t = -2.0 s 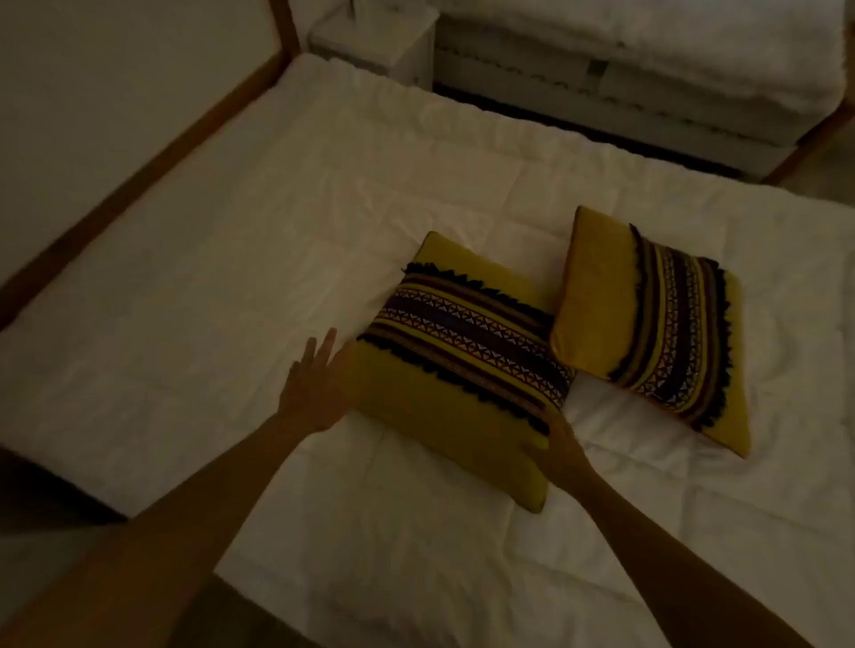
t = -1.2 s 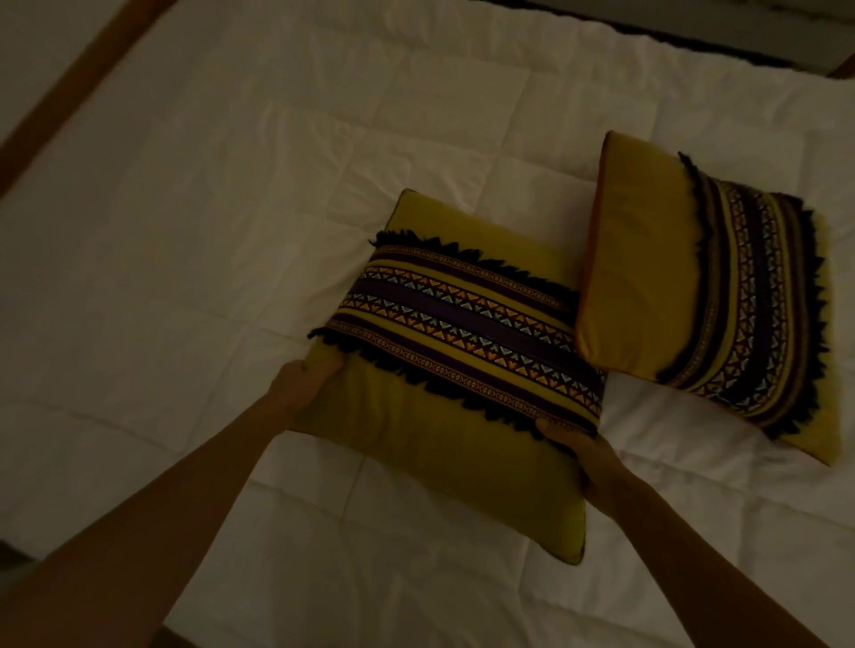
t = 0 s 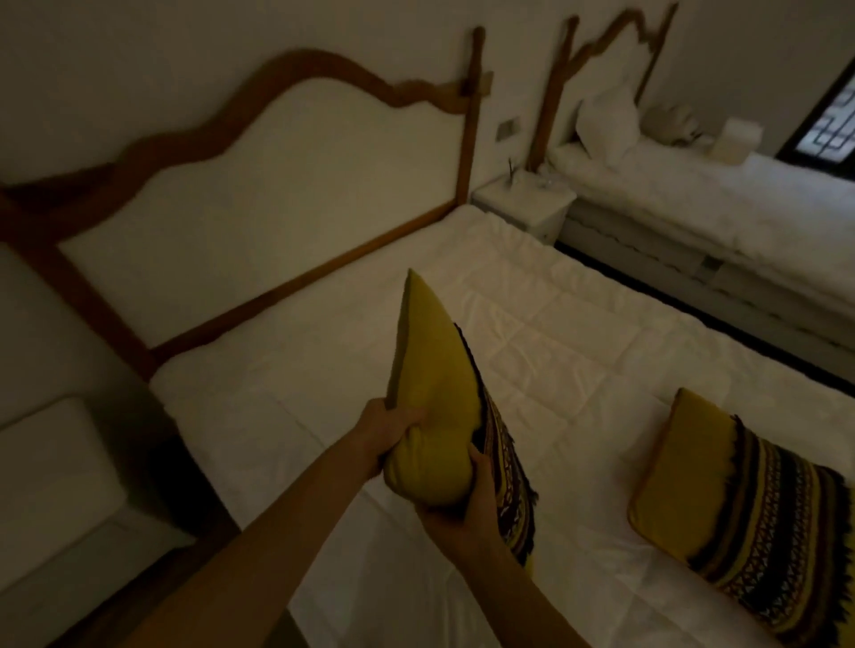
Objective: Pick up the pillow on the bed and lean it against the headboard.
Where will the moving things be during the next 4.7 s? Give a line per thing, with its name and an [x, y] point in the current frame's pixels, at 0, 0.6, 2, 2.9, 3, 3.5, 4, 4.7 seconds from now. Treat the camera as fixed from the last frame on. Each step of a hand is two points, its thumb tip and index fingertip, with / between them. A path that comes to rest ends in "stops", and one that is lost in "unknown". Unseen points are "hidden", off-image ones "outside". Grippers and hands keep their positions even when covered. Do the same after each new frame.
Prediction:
olive-yellow pillow with patterned band: [457, 421] [244, 364] [206, 280] [215, 283] [220, 273] [240, 251] [244, 254] [236, 254]
left hand: [428, 422]/[415, 412] [162, 363]/[196, 355] [134, 273]/[142, 275] [154, 274]/[162, 282] [159, 263]/[169, 271] [185, 248]/[192, 260] [182, 248]/[186, 255] [173, 250]/[169, 250]
right hand: [459, 445]/[436, 448] [384, 401]/[389, 437] [251, 230]/[293, 235] [261, 248]/[273, 263] [267, 239]/[280, 254] [285, 228]/[282, 240] [276, 233]/[292, 247] [260, 257]/[278, 267]

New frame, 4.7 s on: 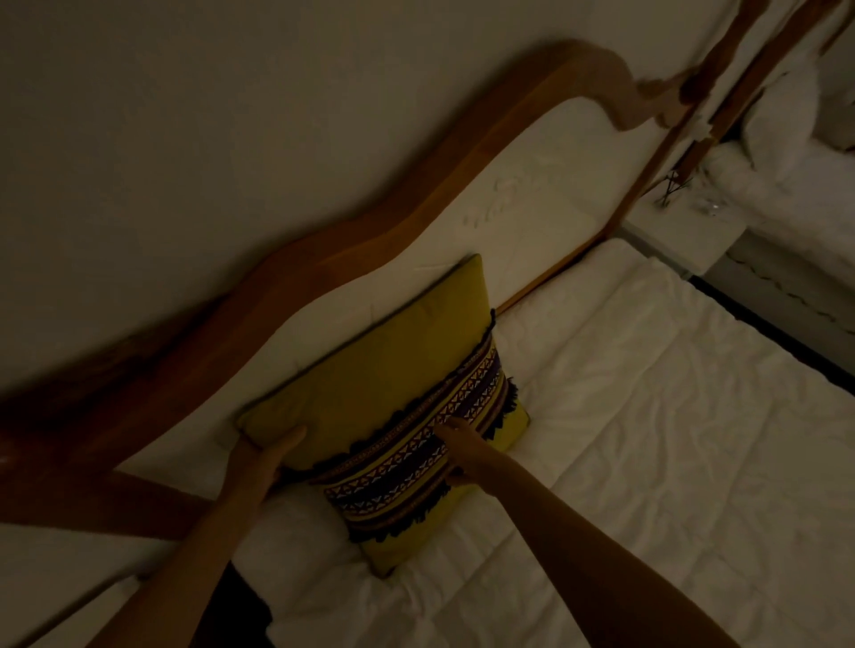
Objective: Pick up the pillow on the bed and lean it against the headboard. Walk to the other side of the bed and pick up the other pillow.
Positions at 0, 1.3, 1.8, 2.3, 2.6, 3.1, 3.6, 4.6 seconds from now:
olive-yellow pillow with patterned band: [395, 414] [389, 390] [396, 391] [394, 390] [393, 390] [395, 388] [379, 391] [379, 332]
left hand: [306, 430]/[289, 412] [289, 420]/[280, 408] unknown
right hand: [435, 424]/[448, 420] [393, 369]/[432, 371] [425, 412]/[428, 422] [426, 419]/[416, 421] [441, 430]/[432, 452] [453, 437]/[437, 448] [469, 467]/[481, 466] outside

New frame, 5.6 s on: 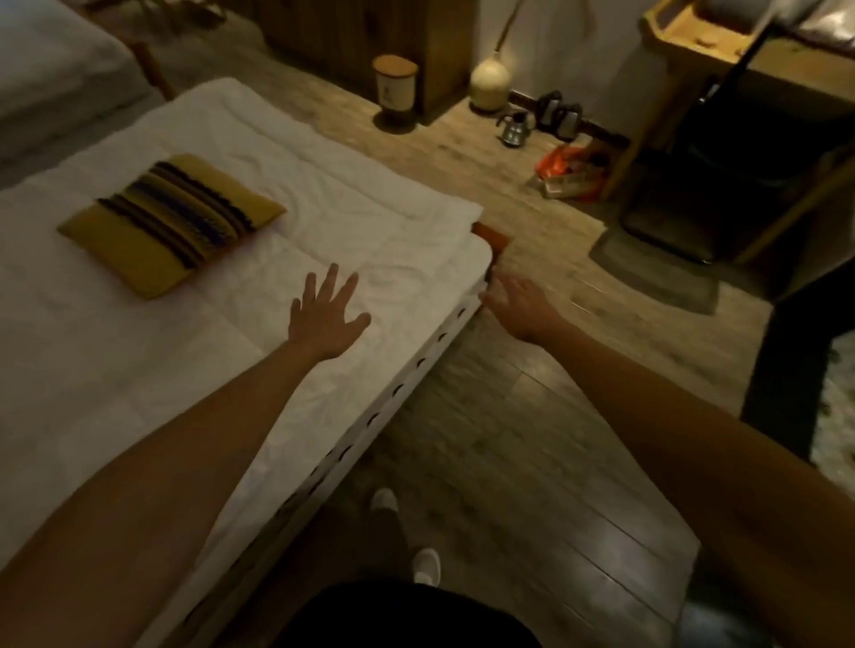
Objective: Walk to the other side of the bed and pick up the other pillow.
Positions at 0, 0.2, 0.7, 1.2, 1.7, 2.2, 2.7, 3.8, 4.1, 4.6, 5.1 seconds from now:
left hand: [368, 315]/[351, 275] [438, 277]/[425, 241] [519, 185]/[506, 164] [532, 124]/[512, 111] [491, 78]/[469, 73] [431, 52]/[406, 52] [355, 45]/[334, 49] [180, 22]/[161, 29] [158, 23]/[143, 31] [97, 47]/[84, 56] [68, 71]/[70, 80]
right hand: [481, 290]/[495, 270] [535, 275]/[547, 259] [591, 170]/[597, 162] [581, 110]/[577, 103] [522, 65]/[512, 60] [446, 33]/[434, 33] [357, 7]/[342, 9] outside outside [59, 18]/[42, 30] [5, 56]/outside

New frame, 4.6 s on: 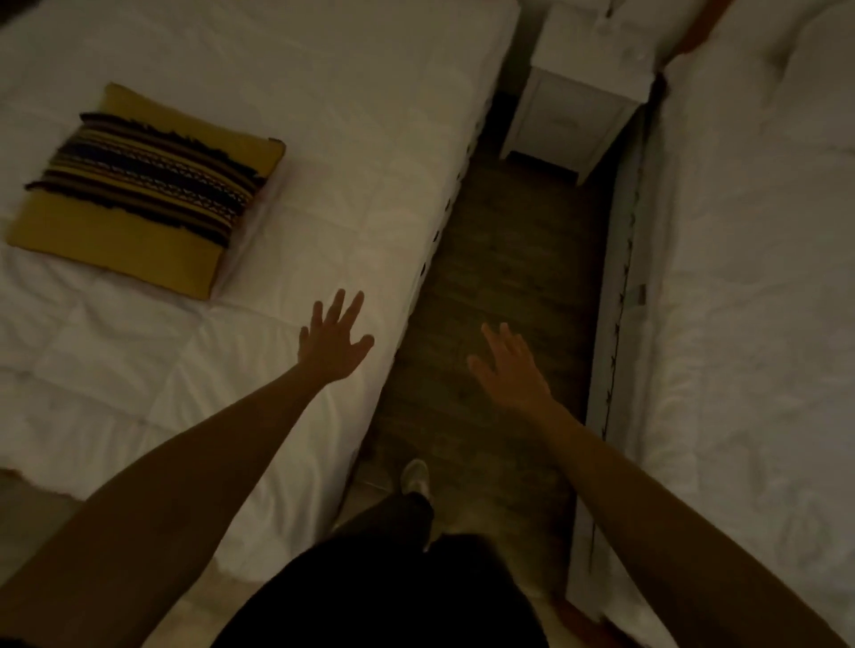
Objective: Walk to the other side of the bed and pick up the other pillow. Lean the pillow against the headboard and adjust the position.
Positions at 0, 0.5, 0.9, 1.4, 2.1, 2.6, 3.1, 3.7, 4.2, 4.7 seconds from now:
mustard pillow with patterned band and orange piping: [150, 187] [150, 187] [150, 187] [150, 187] [161, 183] [217, 116] outside outside outside outside
left hand: [372, 337]/[358, 294] [317, 225]/[285, 199] [257, 225]/[209, 228] [156, 232]/[115, 268] [134, 215]/[149, 259] [170, 142]/[182, 191] outside outside outside outside
right hand: [471, 356]/[488, 326] [414, 201]/[415, 178] [336, 154]/[329, 141] [246, 137]/[259, 128] [188, 125]/[226, 138] [240, 47]/[271, 70] outside outside outside outside

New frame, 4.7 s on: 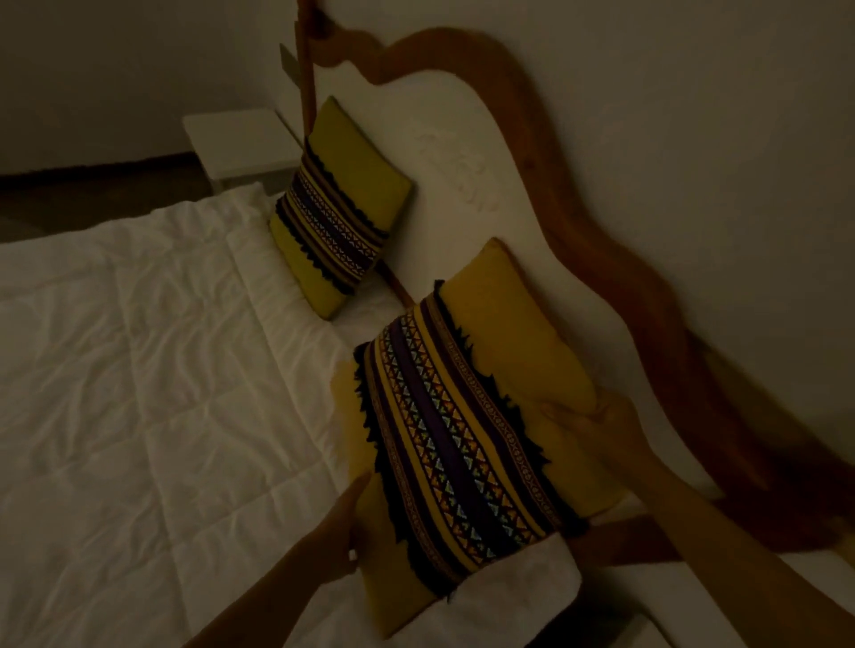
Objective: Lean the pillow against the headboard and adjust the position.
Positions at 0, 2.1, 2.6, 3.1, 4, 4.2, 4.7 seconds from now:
mustard pillow with patterned band and orange piping: [461, 434] hidden [492, 417] [478, 400] stops

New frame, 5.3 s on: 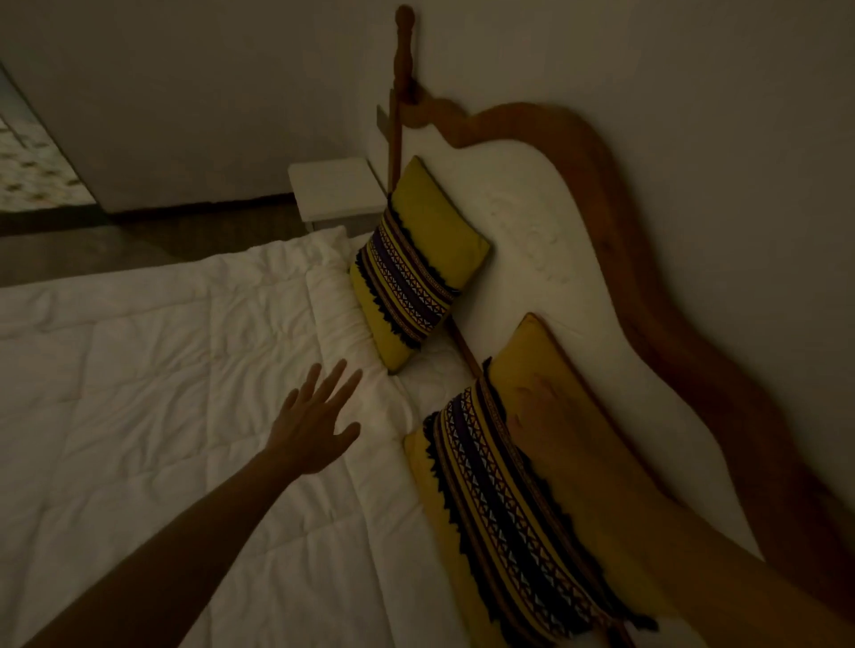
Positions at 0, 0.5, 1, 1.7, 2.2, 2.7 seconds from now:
mustard pillow with patterned band and orange piping: [534, 494] [534, 494] [534, 494] [534, 494] [538, 489] [553, 503]
left hand: [362, 424]/[353, 365] [288, 500]/[281, 414] outside/[227, 536] [423, 611]/[415, 512] [509, 554]/[503, 478] [465, 521]/[463, 450]
right hand: [512, 412]/[519, 387] [558, 517]/[592, 456] outside [637, 626]/[658, 609] [669, 562]/[685, 578] [694, 604]/[720, 611]

